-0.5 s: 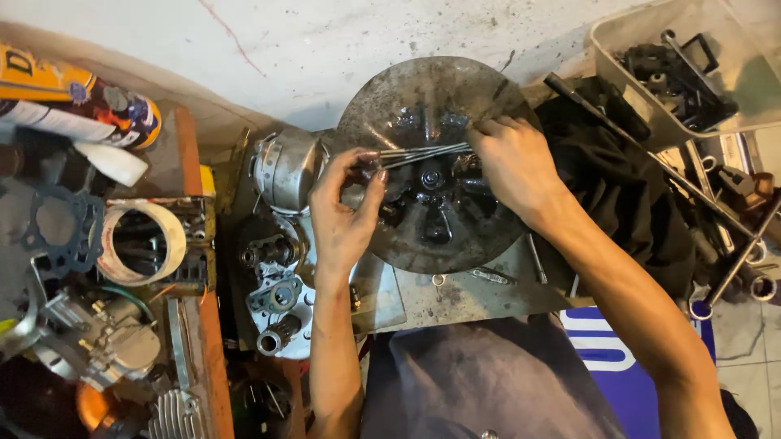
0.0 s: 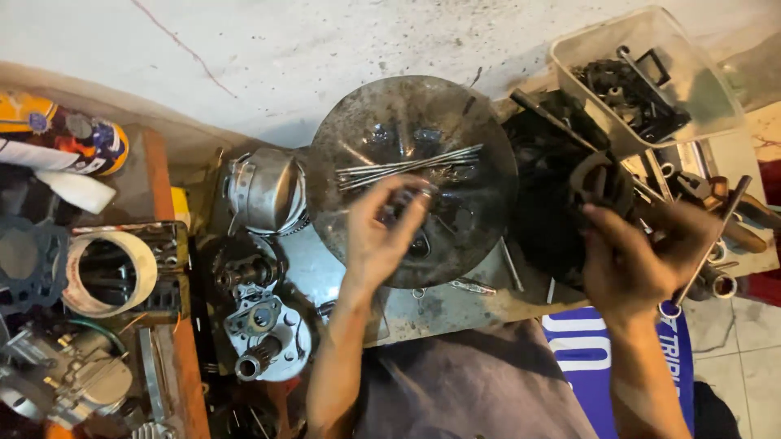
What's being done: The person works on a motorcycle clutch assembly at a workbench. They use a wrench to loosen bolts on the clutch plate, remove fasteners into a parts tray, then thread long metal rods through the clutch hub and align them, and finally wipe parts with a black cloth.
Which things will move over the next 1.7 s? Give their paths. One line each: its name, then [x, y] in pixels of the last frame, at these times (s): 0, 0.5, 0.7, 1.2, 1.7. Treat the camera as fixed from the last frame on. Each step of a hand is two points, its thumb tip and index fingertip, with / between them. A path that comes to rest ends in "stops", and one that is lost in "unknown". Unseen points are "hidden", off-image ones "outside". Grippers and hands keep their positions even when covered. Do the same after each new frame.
small metal engine part: [406, 199] [495, 243] [497, 252] [482, 243] [466, 233]
left hand: [423, 200]/[421, 185] [526, 256]/[522, 241] [527, 246]/[520, 222] [518, 249]/[521, 227] [484, 238]/[487, 212]
right hand: [584, 218]/[594, 208] [553, 254]/[550, 236] [559, 233]/[561, 224] [549, 240]/[552, 219] [582, 210]/[584, 198]

